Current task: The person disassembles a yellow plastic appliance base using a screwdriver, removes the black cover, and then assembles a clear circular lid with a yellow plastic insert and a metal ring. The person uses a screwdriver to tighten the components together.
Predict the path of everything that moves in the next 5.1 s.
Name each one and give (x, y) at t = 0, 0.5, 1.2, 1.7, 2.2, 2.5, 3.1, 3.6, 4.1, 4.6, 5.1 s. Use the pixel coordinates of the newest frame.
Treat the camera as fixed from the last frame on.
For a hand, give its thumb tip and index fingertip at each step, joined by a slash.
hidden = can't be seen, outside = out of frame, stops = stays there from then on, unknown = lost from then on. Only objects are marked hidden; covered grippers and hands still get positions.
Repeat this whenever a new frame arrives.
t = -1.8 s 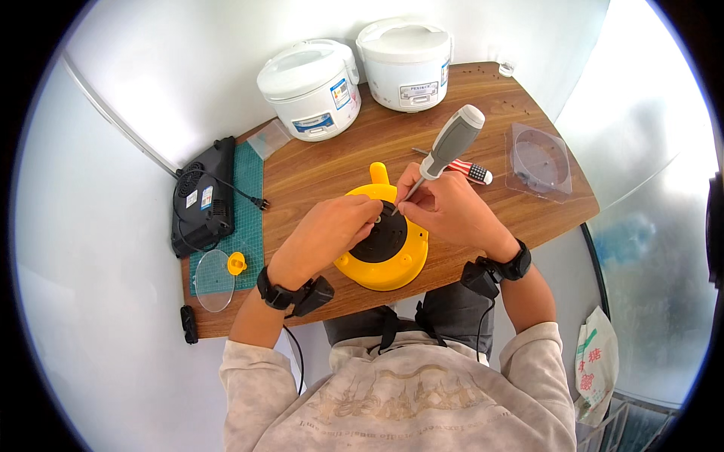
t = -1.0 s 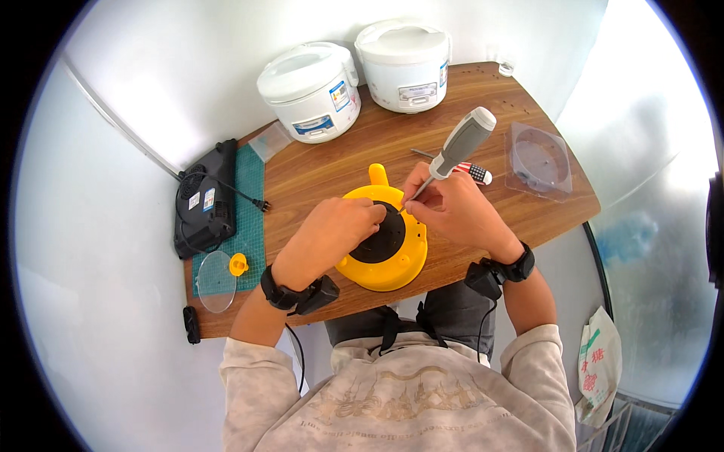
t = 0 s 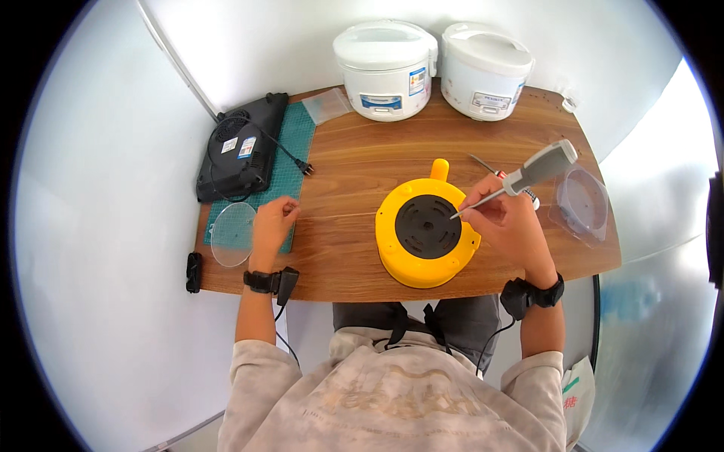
grey-handled screwdriver: (523, 177) (528, 186) (524, 195) (519, 217) (510, 257) (521, 236) (516, 268) (504, 267) (524, 248) (519, 239) (515, 236)
round black vented cover: (428, 226) (428, 226) (428, 226) (430, 226) (428, 226) (432, 225) (433, 228) (428, 224) (354, 190) (290, 182) (289, 179)
left hand: (296, 210)/(292, 204) (310, 211)/(305, 207) (378, 222)/(376, 202) (431, 251)/(440, 212) (435, 250)/(443, 218) (439, 254)/(445, 218) (442, 262)/(445, 219) (440, 258)/(441, 213) (374, 214)/(356, 172) (302, 189)/(283, 177) (302, 179)/(289, 166)
right hand: (466, 213)/(472, 205) (469, 220)/(476, 210) (473, 225)/(481, 222) (465, 235)/(470, 232) (460, 242)/(467, 243) (496, 243)/(494, 232) (537, 273)/(535, 262) (507, 280)/(513, 262) (526, 268)/(535, 249) (518, 257)/(526, 241) (513, 250)/(517, 249)

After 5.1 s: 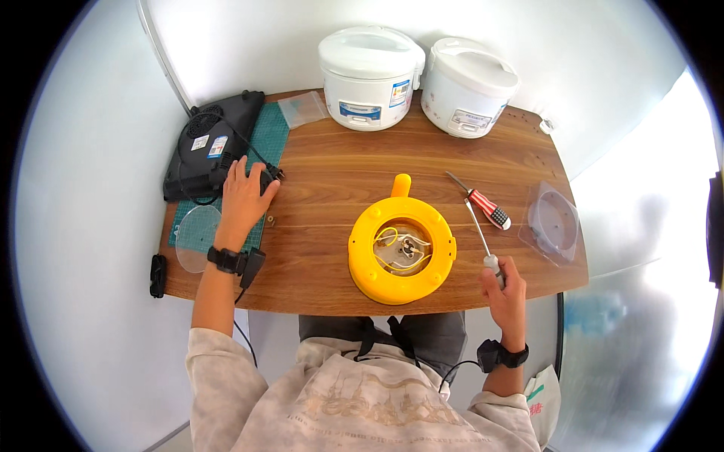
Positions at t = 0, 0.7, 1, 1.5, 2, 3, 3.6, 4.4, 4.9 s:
grey-handled screwdriver: (488, 255) (464, 269) (464, 268) (433, 235) (407, 190) (438, 195) stops
yellow appliance base: (402, 250) (398, 248) (398, 246) (366, 213) (340, 177) (331, 168) stops
clear round lid: (198, 237) (198, 237) (198, 237) (198, 237) (198, 237) (198, 237) (199, 239) (253, 272) (386, 262)
left hand: (274, 184)/(261, 169) (348, 230)/(361, 225) (348, 232)/(360, 222) (314, 191)/(327, 192) (291, 161)/(307, 164) (178, 257)/(170, 260) (188, 256)/(186, 248) (220, 279)/(219, 261) (350, 258)/(350, 244)
right hand: (485, 269)/(488, 267) (437, 282)/(444, 243) (436, 279)/(444, 240) (410, 240)/(418, 208) (387, 192)/(390, 178) (441, 208)/(440, 190) (443, 211)/(440, 188) (435, 234)/(435, 206) (429, 267)/(426, 246)

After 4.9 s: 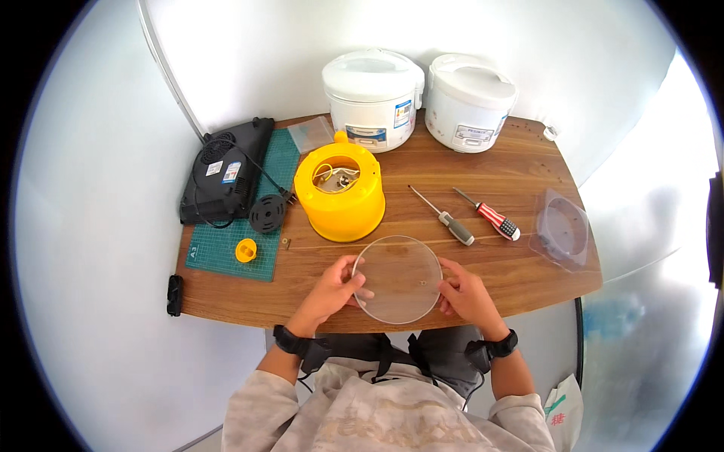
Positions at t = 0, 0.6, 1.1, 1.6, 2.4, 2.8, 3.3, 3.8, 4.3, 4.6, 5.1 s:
yellow plastic lid knob: (246, 250) (246, 250) (246, 250) (276, 260) (384, 276) (404, 272) (397, 260) (456, 250) (472, 256) stops
left hand: (363, 277)/(362, 263) (370, 277)/(362, 256) (254, 256)/(239, 234) (282, 264)/(280, 243) (387, 285)/(391, 238) (416, 292)/(410, 237) (372, 267)/(370, 238) (374, 269)/(377, 253) (400, 278)/(398, 270) (397, 278)/(395, 272) (360, 245)/(361, 240)
right hand: (440, 283)/(437, 262) (445, 280)/(441, 258) (443, 277)/(446, 253) (463, 278)/(469, 249) (399, 292)/(399, 258) (403, 278)/(401, 257) (398, 276)/(397, 251) (457, 262)/(463, 242) (485, 267)/(491, 249) (463, 260)/(466, 244) (406, 266)/(402, 260)

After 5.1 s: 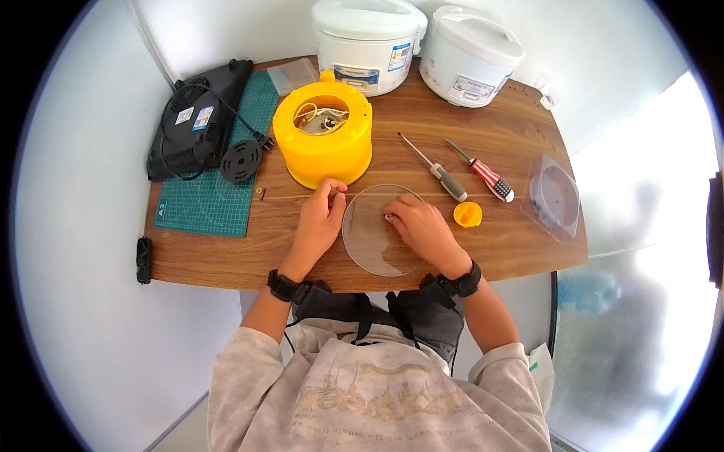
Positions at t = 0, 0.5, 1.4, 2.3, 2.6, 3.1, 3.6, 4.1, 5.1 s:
clear round lid: (387, 231) (387, 231) (387, 231) (387, 231) (387, 231) (387, 231) (387, 231) (393, 234) (398, 208)
small white washer: (387, 216) (389, 231) hidden hidden hidden (399, 235) (399, 235) (399, 235) (403, 214)
left hand: (343, 195)/(343, 189) (349, 201)/(351, 196) (353, 190)/(360, 188) (381, 209)/(389, 209) (384, 208)/(389, 210) (394, 210)/(390, 203) (393, 211)/(388, 206) (393, 215)/(388, 208) (393, 229)/(393, 216)
right hand: (392, 219)/(388, 212) (396, 234)/(395, 232) (396, 233)/(404, 212) (401, 241)/(414, 231) (402, 239)/(412, 227) (406, 234)/(413, 227) (486, 214)/(494, 205) (447, 240)/(450, 241) (446, 221)/(451, 227)

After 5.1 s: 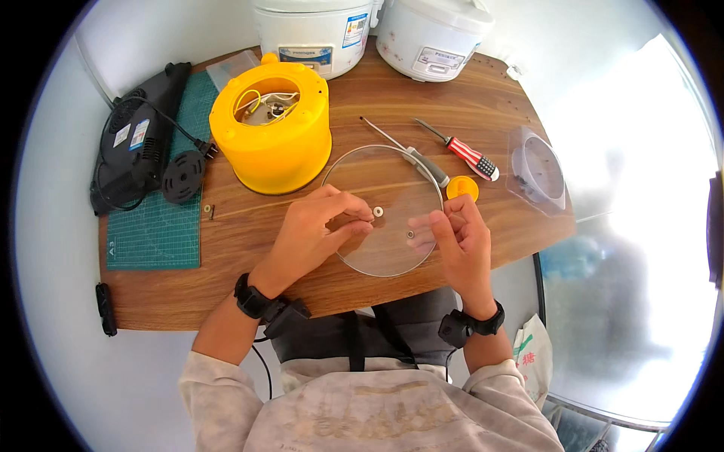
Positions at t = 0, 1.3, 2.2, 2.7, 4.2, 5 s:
yellow plastic lid knob: (462, 190) (462, 190) (461, 199) (389, 219) (381, 215) (380, 216)
left hand: (370, 232)/(368, 217) (351, 207)/(352, 172) (354, 213)/(371, 204) (357, 214)/(372, 201) (359, 211)/(370, 194) (367, 217)/(376, 202)
right hand: (432, 214)/(439, 219) (453, 209)/(452, 215) (464, 202)/(468, 196) (398, 222)/(395, 206) (446, 213)/(450, 201) (384, 230)/(391, 223)

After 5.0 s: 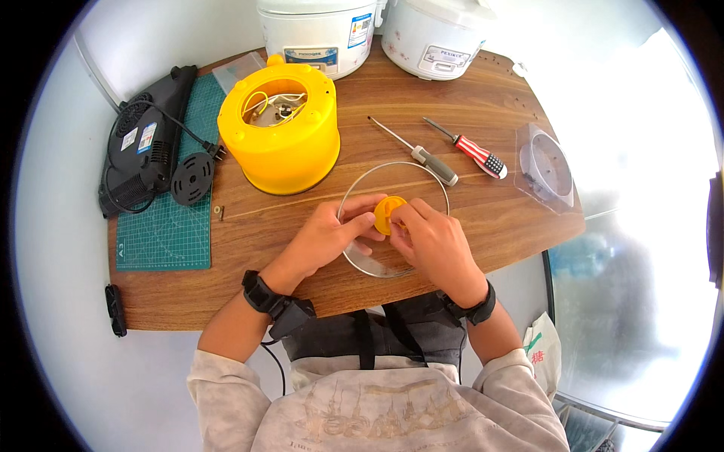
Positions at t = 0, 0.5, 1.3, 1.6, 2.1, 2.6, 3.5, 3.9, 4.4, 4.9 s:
right hand: (394, 229)/(401, 222) (390, 228)/(400, 220) (396, 230)/(401, 222) (391, 224)/(399, 217) (393, 229)/(398, 220) (395, 225)/(400, 220) (394, 237)/(399, 222) (389, 234)/(396, 220) (404, 233)/(404, 218) (435, 221)/(434, 214)

